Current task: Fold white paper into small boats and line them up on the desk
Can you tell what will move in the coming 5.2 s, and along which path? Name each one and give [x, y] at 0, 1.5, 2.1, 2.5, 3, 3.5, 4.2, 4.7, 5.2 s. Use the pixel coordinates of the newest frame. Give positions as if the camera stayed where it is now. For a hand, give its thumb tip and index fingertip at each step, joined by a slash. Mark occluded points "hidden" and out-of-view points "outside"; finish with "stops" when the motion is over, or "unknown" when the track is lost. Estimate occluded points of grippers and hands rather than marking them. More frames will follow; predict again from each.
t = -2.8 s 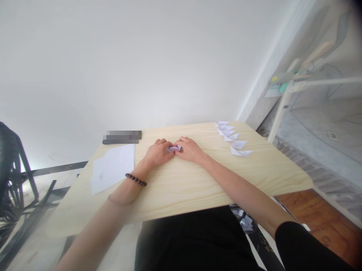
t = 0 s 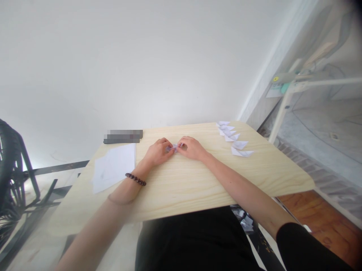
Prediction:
left hand: [175, 149]/[173, 150] [172, 147]/[172, 144] [166, 144]/[166, 143] [167, 144]/[168, 144] [167, 145]/[169, 146] [167, 146]/[168, 145] [167, 146]/[168, 147] [166, 146]/[167, 142] [169, 144]/[170, 146]
right hand: [178, 148]/[178, 148] [180, 146]/[179, 141] [183, 142]/[181, 142] [181, 142]/[180, 142] [180, 144]/[179, 145] [182, 144]/[181, 144] [181, 144]/[180, 146] [182, 143]/[181, 144] [183, 141]/[181, 143]

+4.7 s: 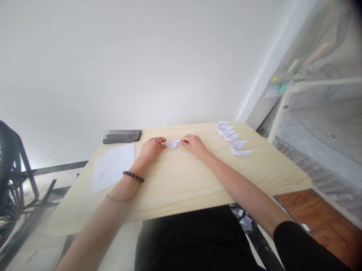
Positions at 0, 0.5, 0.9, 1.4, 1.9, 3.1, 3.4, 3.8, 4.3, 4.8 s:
small white paper boat: [173, 144] [174, 142] [173, 144] [174, 147] [174, 144] [176, 142] [176, 142] [177, 142] [183, 138] [203, 124]
left hand: [165, 145]/[167, 142] [169, 144]/[170, 145] [167, 143]/[168, 146] [168, 144]/[168, 145] [170, 145]/[173, 144] [169, 140]/[170, 136] [165, 136]/[167, 138] [169, 143]/[172, 142] [172, 144]/[174, 141] [174, 145]/[175, 140]
right hand: [181, 143]/[180, 144] [182, 141]/[181, 143] [181, 140]/[180, 141] [181, 143]/[180, 144] [180, 146]/[178, 144] [184, 138]/[183, 141] [184, 138]/[182, 141] [185, 137]/[184, 141] [191, 135]/[189, 138] [210, 118]/[209, 120]

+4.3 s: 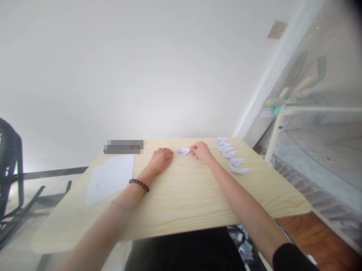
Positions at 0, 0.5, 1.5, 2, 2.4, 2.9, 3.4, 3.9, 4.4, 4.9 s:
small white paper boat: [183, 151] [203, 140] [206, 141] stops
white paper sheet: [111, 176] [111, 176] [111, 176] [111, 176] [111, 176] [111, 176] [111, 176] [117, 172] [113, 171] [113, 171]
left hand: [173, 157]/[175, 154] [174, 158]/[176, 154] [174, 158]/[175, 154] [145, 148]/[150, 144] [127, 157]/[126, 146] [130, 155]/[124, 152] [134, 163]/[127, 159] [126, 163]/[125, 164] [129, 163]/[122, 163] [135, 166]/[123, 171]
right hand: [191, 150]/[190, 152] [210, 134]/[209, 136] [186, 147]/[185, 149] [180, 153]/[179, 153] stops

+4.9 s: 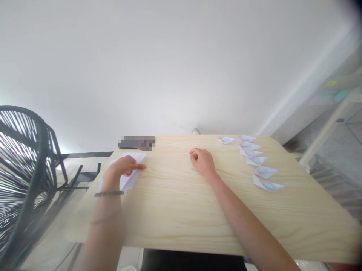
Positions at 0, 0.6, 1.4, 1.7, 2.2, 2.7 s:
white paper sheet: [126, 169] [124, 172] [153, 166] [162, 161] [170, 162] [177, 158]
left hand: [145, 166]/[135, 170] [145, 162]/[135, 170] [166, 152]/[160, 158] [177, 157]/[170, 160] [185, 166]/[177, 169] [184, 167]/[185, 167]

